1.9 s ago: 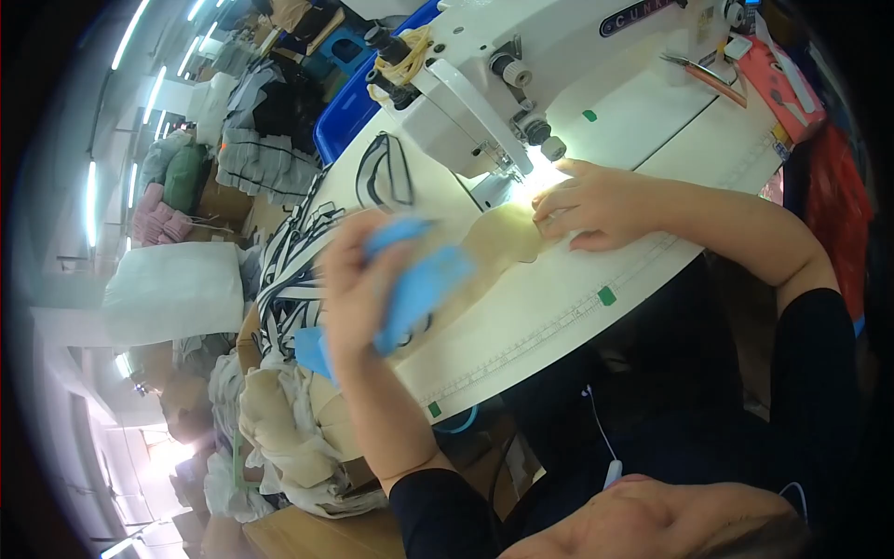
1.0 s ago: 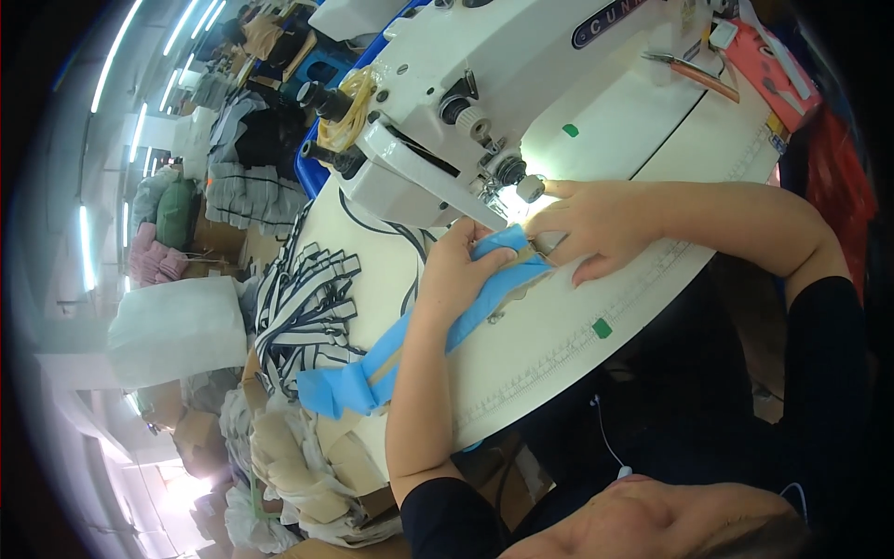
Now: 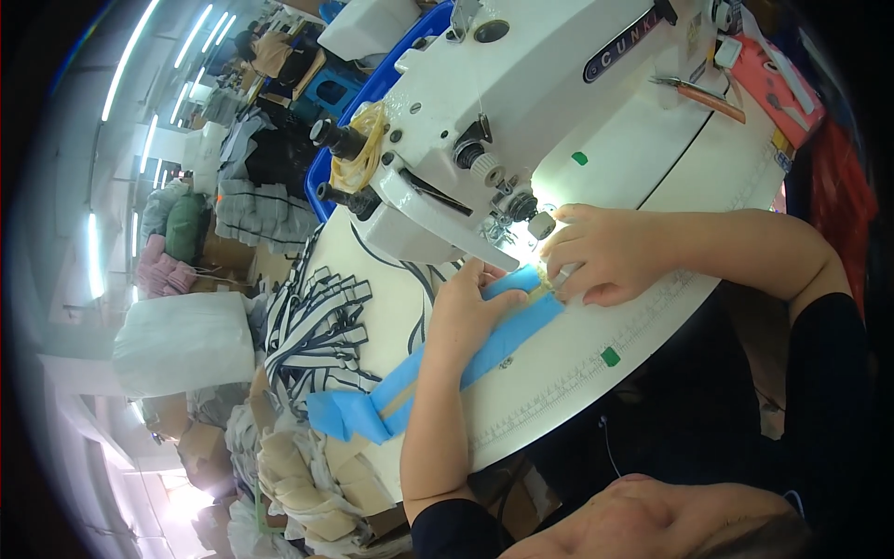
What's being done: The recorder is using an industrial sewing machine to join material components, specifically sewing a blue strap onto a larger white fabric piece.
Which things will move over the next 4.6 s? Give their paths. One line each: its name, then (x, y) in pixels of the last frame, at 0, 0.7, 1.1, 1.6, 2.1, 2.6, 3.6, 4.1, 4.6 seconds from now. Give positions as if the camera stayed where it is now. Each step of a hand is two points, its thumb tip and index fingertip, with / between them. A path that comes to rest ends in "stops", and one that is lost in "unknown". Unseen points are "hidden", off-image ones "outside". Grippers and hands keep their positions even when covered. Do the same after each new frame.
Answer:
blue fabric strip with zipper: (404, 377) (399, 381) (457, 368) (456, 367) (419, 371) (420, 370) (422, 371) (420, 375) (416, 377)
left hand: (518, 297)/(498, 282) (512, 287)/(500, 276) (514, 283)/(499, 273) (514, 283)/(496, 270) (539, 319)/(529, 294) (541, 320)/(530, 295) (541, 328)/(526, 295) stops
right hand: (588, 299)/(575, 298) (587, 301)/(578, 298) (588, 299)/(574, 299) (585, 293)/(574, 300) (590, 282)/(561, 293) (591, 293)/(575, 301) (584, 288)/(578, 287) (589, 301)/(578, 298) (559, 290)/(561, 285)

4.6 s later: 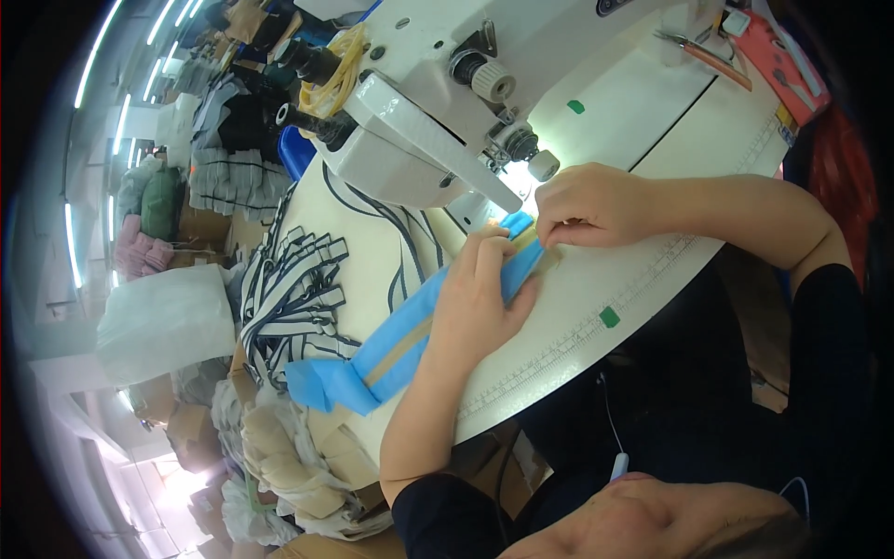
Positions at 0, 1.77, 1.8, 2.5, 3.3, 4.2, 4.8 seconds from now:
blue fabric strip with zipper: (400, 341) (396, 330) (396, 330) (396, 331) (397, 332) (390, 323) (395, 322)
left hand: (529, 282)/(510, 249) (501, 279)/(524, 243) (501, 278)/(524, 243) (517, 273)/(527, 240) (512, 276)/(531, 242) (501, 248)/(511, 215) (506, 244)/(509, 222)
right hand: (554, 244)/(556, 240) (586, 266)/(568, 255) (586, 266)/(568, 255) (576, 249)/(544, 231) (574, 244)/(541, 228) (561, 229)/(528, 199) (576, 228)/(562, 226)

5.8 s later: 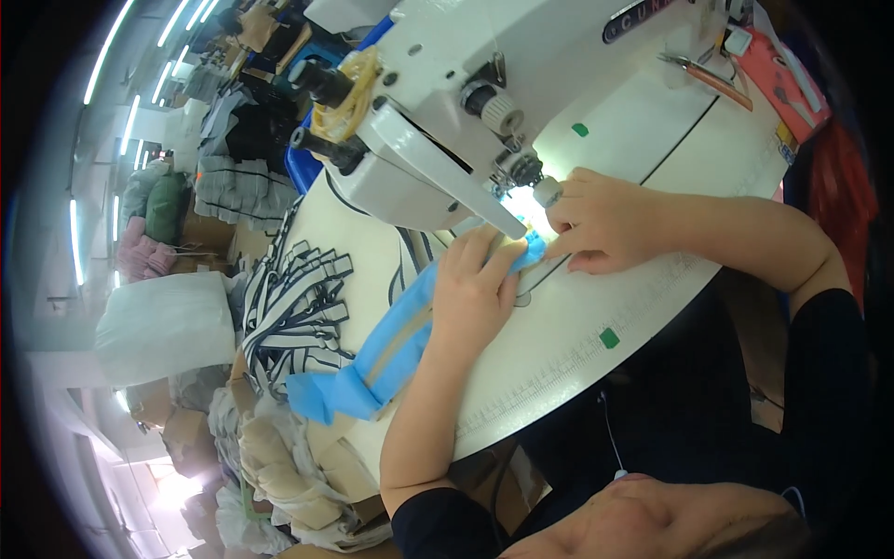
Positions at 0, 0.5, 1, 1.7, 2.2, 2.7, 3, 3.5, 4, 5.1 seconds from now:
blue fabric strip with zipper: (398, 338) (397, 341) (400, 340) (399, 341) (399, 346) (398, 346) (375, 370) (342, 414) (387, 368) (399, 338)
beige fabric strip: (331, 443) (329, 444) (330, 445) (332, 439) (322, 447) (387, 409) (330, 441) (330, 446) (379, 411) (334, 429)
left hand: (511, 271)/(519, 247) (502, 280)/(520, 248) (503, 276)/(519, 246) (509, 275)/(530, 252) (528, 278)/(540, 251) (314, 400)/(289, 397) (236, 417)/(233, 413) (143, 436)/(135, 432) (327, 332)/(313, 314) (520, 258)/(502, 231)
right hand: (576, 269)/(559, 262) (576, 271)/(563, 264) (576, 270)/(559, 263) (580, 241)/(556, 251) (593, 230)/(561, 238) (585, 226)/(560, 237) (585, 222)/(564, 234) (581, 218)/(560, 230) (576, 231)/(554, 240) (574, 241)/(551, 249)

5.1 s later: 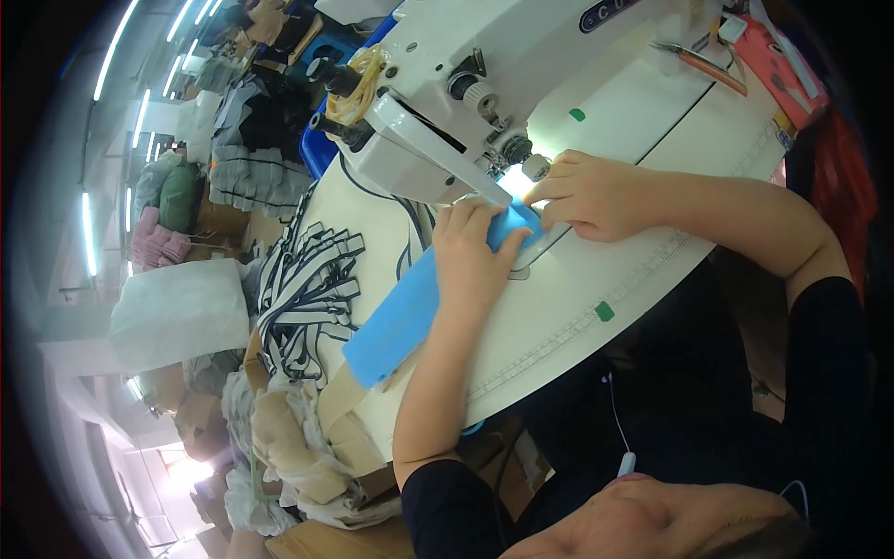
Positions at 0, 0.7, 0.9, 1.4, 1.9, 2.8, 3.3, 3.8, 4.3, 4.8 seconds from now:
right hand: (573, 220)/(551, 227) (574, 218)/(543, 224) (574, 219)/(546, 225) (573, 223)/(545, 230) (572, 227)/(550, 232) (577, 239)/(555, 243) (577, 238)/(554, 236) (580, 235)/(548, 228) (579, 234)/(543, 221) (570, 232)/(532, 218)

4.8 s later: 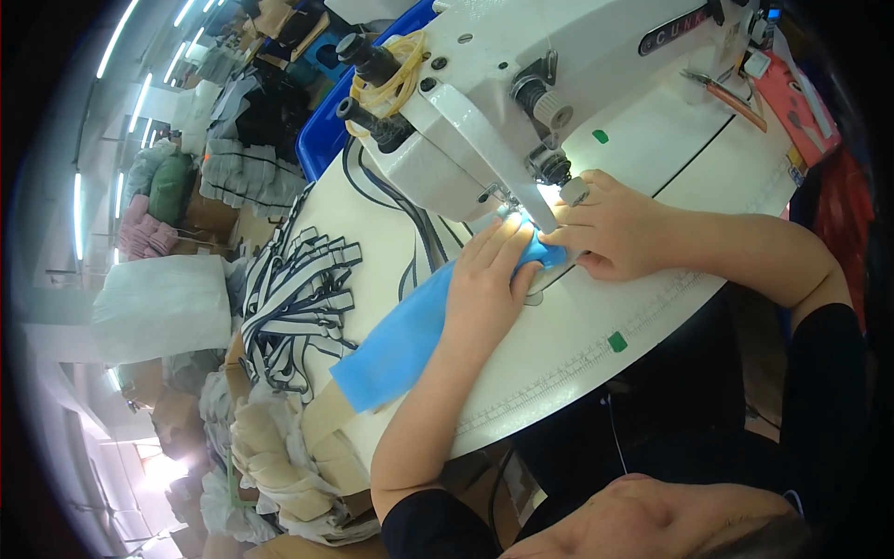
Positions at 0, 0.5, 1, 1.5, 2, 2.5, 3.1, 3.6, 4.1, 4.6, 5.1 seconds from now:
left hand: (534, 270)/(527, 232) (531, 261)/(523, 228) (531, 258)/(522, 224) (531, 259)/(519, 227) (521, 268)/(523, 241) (507, 259)/(516, 234) (513, 263)/(526, 239) (509, 257)/(523, 236) (510, 263)/(529, 245) (518, 266)/(535, 246) (516, 268)/(535, 252)
right hand: (582, 257)/(546, 241) (583, 251)/(550, 237) (581, 246)/(550, 237) (580, 245)/(546, 232) (585, 248)/(555, 245) (587, 240)/(574, 254) (590, 233)/(566, 251) (584, 235)/(562, 243) (586, 235)/(562, 240) (583, 241)/(564, 245) (599, 233)/(568, 252)

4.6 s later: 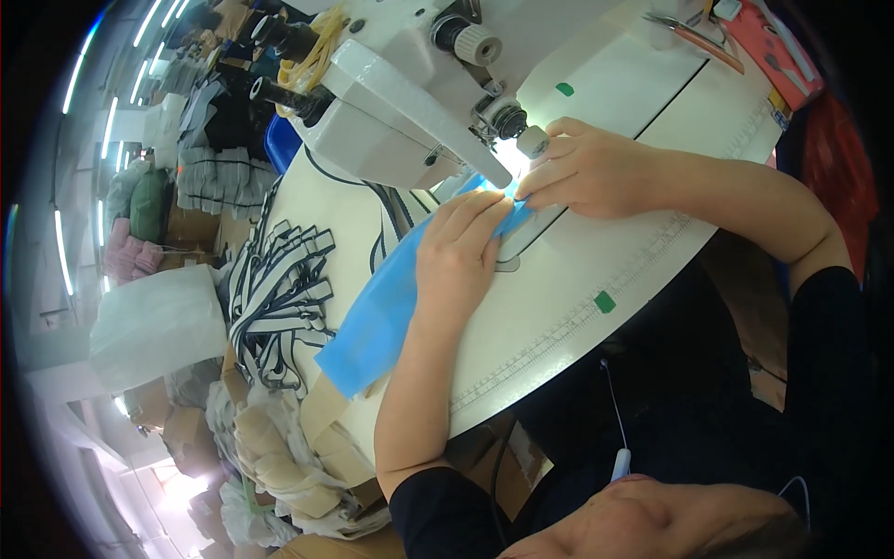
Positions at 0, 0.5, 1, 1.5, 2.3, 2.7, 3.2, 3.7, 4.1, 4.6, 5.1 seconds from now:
left hand: (491, 231)/(506, 208) (489, 233)/(507, 214) (491, 228)/(503, 210) (505, 230)/(506, 215) (496, 215)/(497, 201) (491, 208)/(493, 196) (487, 206)/(485, 195) (480, 199)/(480, 184) (489, 215)/(485, 196) stops
right hand: (557, 198)/(537, 204) (574, 188)/(542, 211) (545, 207)/(527, 200) (552, 199)/(537, 205) (563, 196)/(525, 197) (562, 192)/(522, 192) (563, 189)/(519, 185) (558, 174)/(519, 180) (556, 165)/(517, 187) (553, 161)/(520, 177) (546, 169)/(518, 183)

